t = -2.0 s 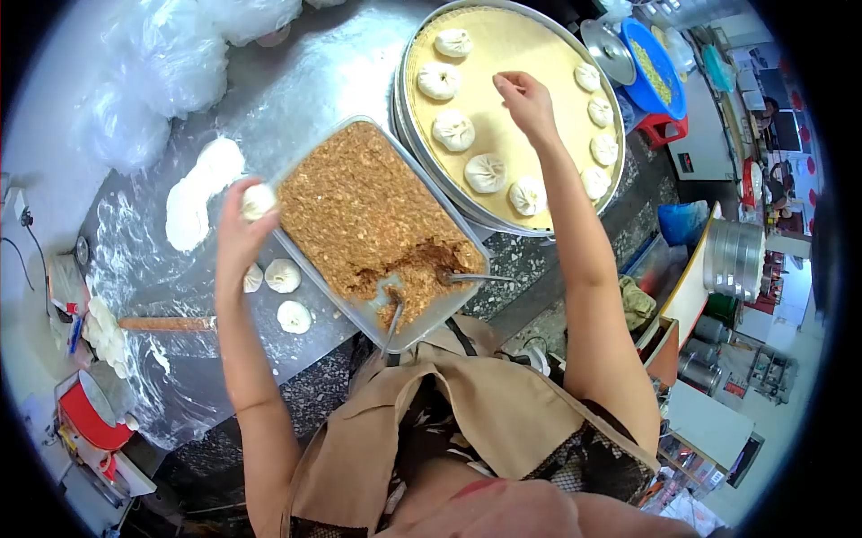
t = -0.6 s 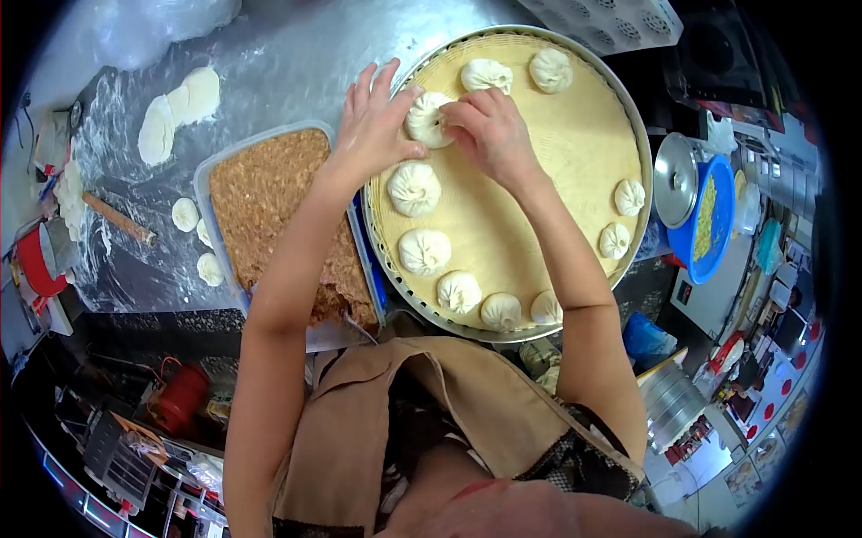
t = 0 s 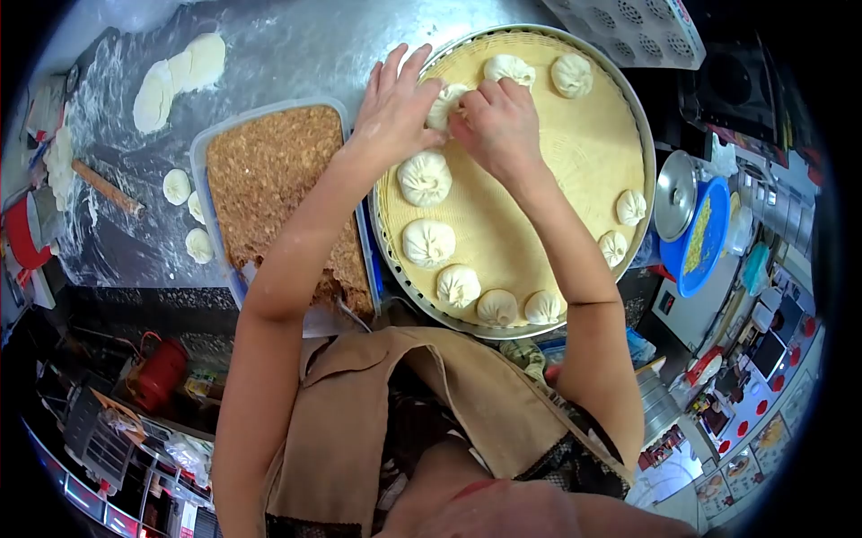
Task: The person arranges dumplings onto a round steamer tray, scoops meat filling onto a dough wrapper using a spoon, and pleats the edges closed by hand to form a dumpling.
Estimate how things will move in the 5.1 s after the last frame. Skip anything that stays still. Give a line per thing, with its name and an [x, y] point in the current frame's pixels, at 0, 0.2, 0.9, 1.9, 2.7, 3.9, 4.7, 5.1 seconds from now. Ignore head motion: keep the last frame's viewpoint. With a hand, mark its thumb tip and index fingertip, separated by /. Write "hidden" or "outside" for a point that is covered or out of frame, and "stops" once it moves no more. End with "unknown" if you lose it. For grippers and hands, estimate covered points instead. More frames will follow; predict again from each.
pleated white dumpling: [197, 206] [197, 206] [197, 206] [197, 206] [197, 206] [197, 206] [254, 171] [333, 135]
pleated white dumpling: [199, 245] [199, 245] [199, 245] [199, 245] [199, 245] [199, 245] [207, 248] [175, 257]
left hand: [435, 134]/[440, 85] [436, 133]/[441, 86] [442, 123]/[448, 102] [440, 119]/[448, 103] [390, 125]/[398, 94] [182, 254]/[158, 242] [220, 260]/[205, 233] [173, 263]/[168, 236]
right hand: [462, 115]/[469, 112] [460, 114]/[465, 111] [479, 122]/[483, 109] [519, 96]/[550, 52] [545, 91]/[561, 44] [404, 74]/[423, 26] [200, 220]/[202, 214] [317, 182]/[328, 107]

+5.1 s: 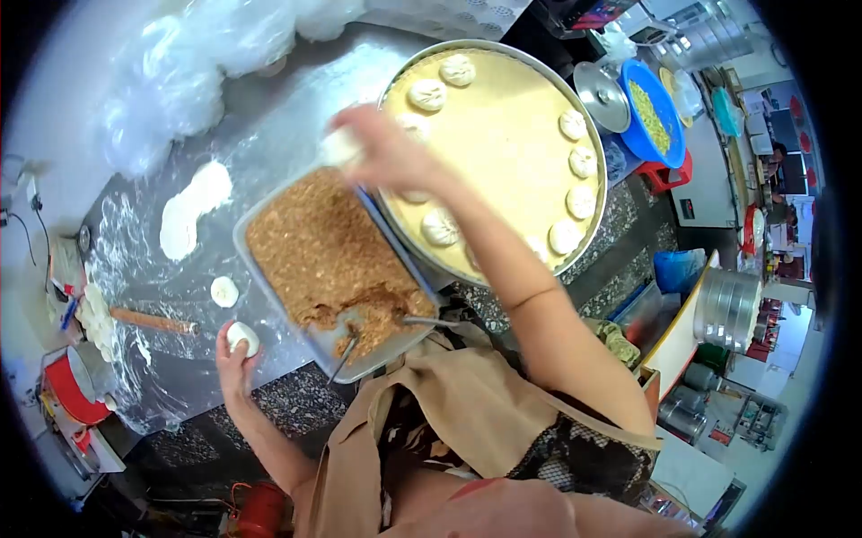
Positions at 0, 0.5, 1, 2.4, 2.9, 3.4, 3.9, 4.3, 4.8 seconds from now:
pleated white dumpling: [342, 147] [487, 66] [495, 70] stops
pleated white dumpling: [242, 339] [427, 117] [549, 73] [507, 81] [521, 79] [529, 88] stops
pleated white dumpling: [225, 291] [225, 291] [225, 291] [228, 290] [239, 285] [428, 163] [497, 150] [506, 151] [494, 147]
left hand: [242, 340]/[230, 323] [440, 131]/[421, 103] [536, 89]/[536, 66] [240, 299]/[218, 276] [240, 287]/[220, 267] [437, 176]/[398, 148] [504, 163]/[465, 131] [511, 163]/[476, 130] [494, 161]/[462, 122]
right hand: [344, 175]/[333, 129] [485, 73]/[488, 53] [623, 79]/[633, 73] [432, 171]/[444, 145] [516, 92]/[514, 63] [544, 79]/[554, 55] [575, 135]/[581, 105] [603, 175]/[607, 162] [590, 220]/[592, 203]

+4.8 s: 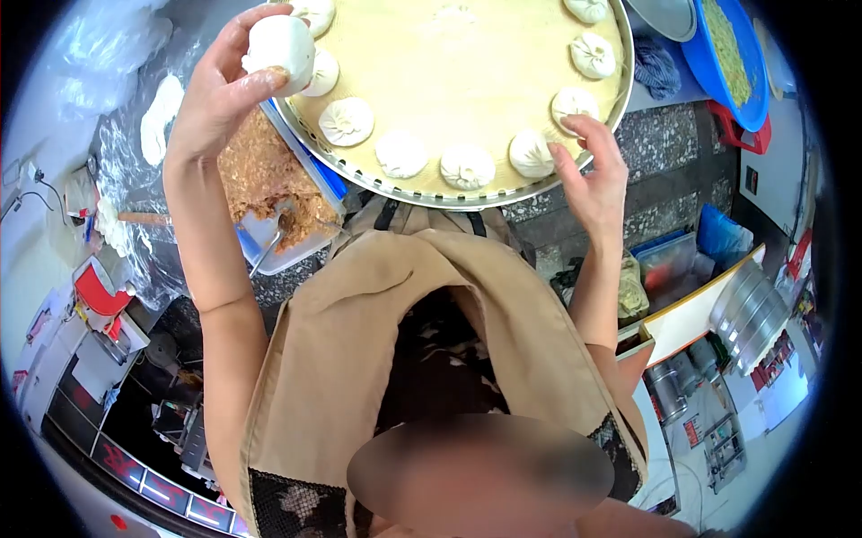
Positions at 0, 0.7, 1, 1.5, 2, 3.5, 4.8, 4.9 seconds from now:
pleated white dumpling: [280, 52] [283, 70] [296, 62] [326, 50] [342, 44] [407, 23] outside outside
left hand: [274, 76]/[281, 15] [281, 90]/[288, 24] [292, 84]/[299, 21] [324, 73]/[327, 16] [343, 66]/[345, 14] [429, 51]/[430, 7] unknown
right hand: [557, 147]/[569, 122] [531, 171]/[532, 134] [527, 157]/[539, 121] [584, 127]/[588, 92] [594, 77]/[617, 45] [578, 16]/outside outside [559, 9]/outside

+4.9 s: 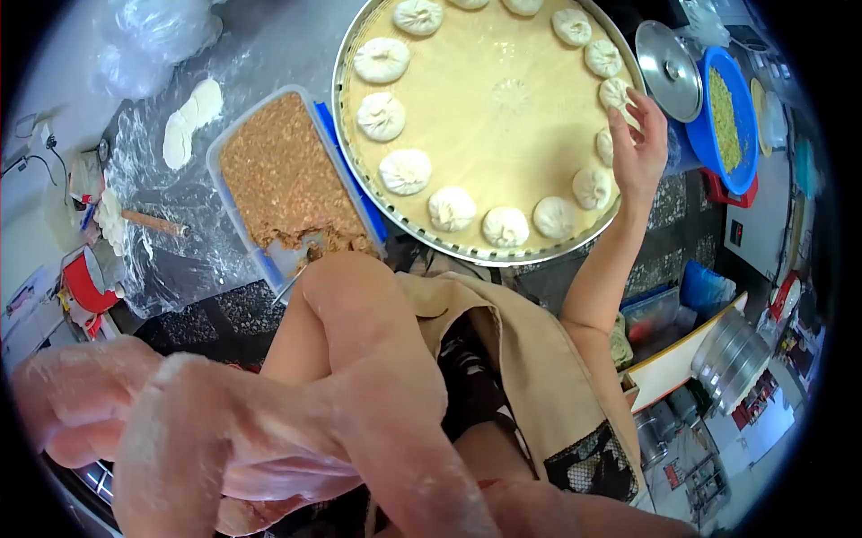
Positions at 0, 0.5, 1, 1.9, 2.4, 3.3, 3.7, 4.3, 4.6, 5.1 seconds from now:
pleated white dumpling: [602, 58] [602, 58] [602, 58] [594, 53] [585, 103] [577, 110] stops
left hand: outside/[121, 527] [200, 528]/[103, 475] unknown
right hand: [612, 108]/[628, 90] [557, 187]/[583, 167] [576, 212]/[603, 195] [587, 69]/[593, 35] [579, 114]/[582, 86] [628, 97]/[635, 79] [616, 125]/[632, 102] [472, 235]/[477, 197] [396, 195]/[400, 142] [371, 48]/[387, 5]

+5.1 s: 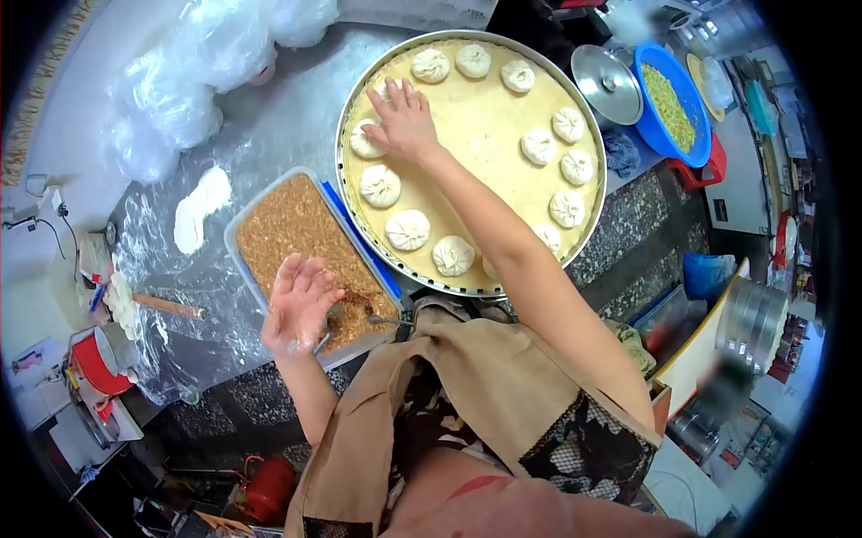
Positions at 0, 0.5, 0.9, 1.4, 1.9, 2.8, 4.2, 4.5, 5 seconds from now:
pleated white dumpling: [430, 65] [430, 65] [430, 65] [430, 65] [438, 60] [449, 61] [442, 63] stops
pleated white dumpling: [387, 91] [387, 91] [387, 91] [387, 91] [387, 91] [387, 91] [403, 83] [396, 84] [396, 84]
pleated white dumpling: [517, 75] [517, 75] [523, 73] [544, 74] [544, 74] [531, 75] stops
left hand: [271, 310]/[294, 253] [305, 282]/[331, 232] [450, 189]/[464, 164] [454, 83]/[439, 40] [441, 75]/[438, 44] [448, 69]/[452, 46] [410, 95]/[406, 65] [401, 103]/[387, 62] [399, 149]/[372, 116]
right hand: [364, 127]/[370, 89] [492, 88]/[510, 53] [521, 85]/[522, 59] [486, 81]/[486, 39] [481, 70]/[479, 48] [530, 86]/[529, 64] [561, 126]/[566, 106] [555, 118]/[560, 100] [562, 117]/[577, 91]

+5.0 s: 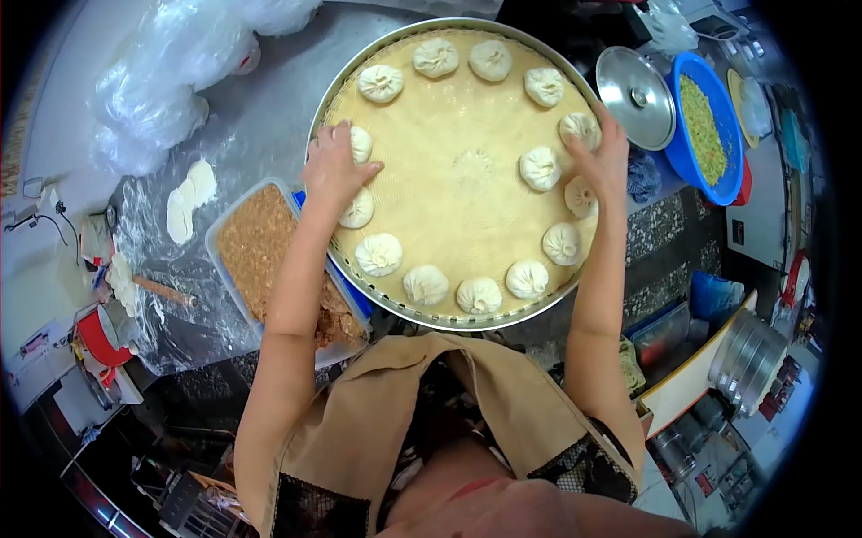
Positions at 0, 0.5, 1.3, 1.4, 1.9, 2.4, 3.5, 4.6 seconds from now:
pleated white dumpling: [356, 207] [356, 207] [358, 201] [359, 200] [347, 187] [340, 192] stops
pleated white dumpling: [379, 254] [379, 254] [379, 254] [379, 254] [379, 254] [386, 252] [363, 243] [363, 243]
left hand: [374, 165]/[345, 125] [367, 142]/[350, 115] [375, 213]/[350, 171] [375, 216]/[355, 178] [360, 204]/[343, 168] [397, 278]/[395, 237] [426, 312]/[432, 272] [416, 304]/[429, 267]
right hand: [573, 138]/[597, 108] [592, 204]/[610, 187] [576, 194]/[586, 169] [572, 195]/[592, 161] [587, 223]/[614, 198] [552, 254]/[569, 223] [528, 297]/[544, 260] [468, 312]/[469, 280]

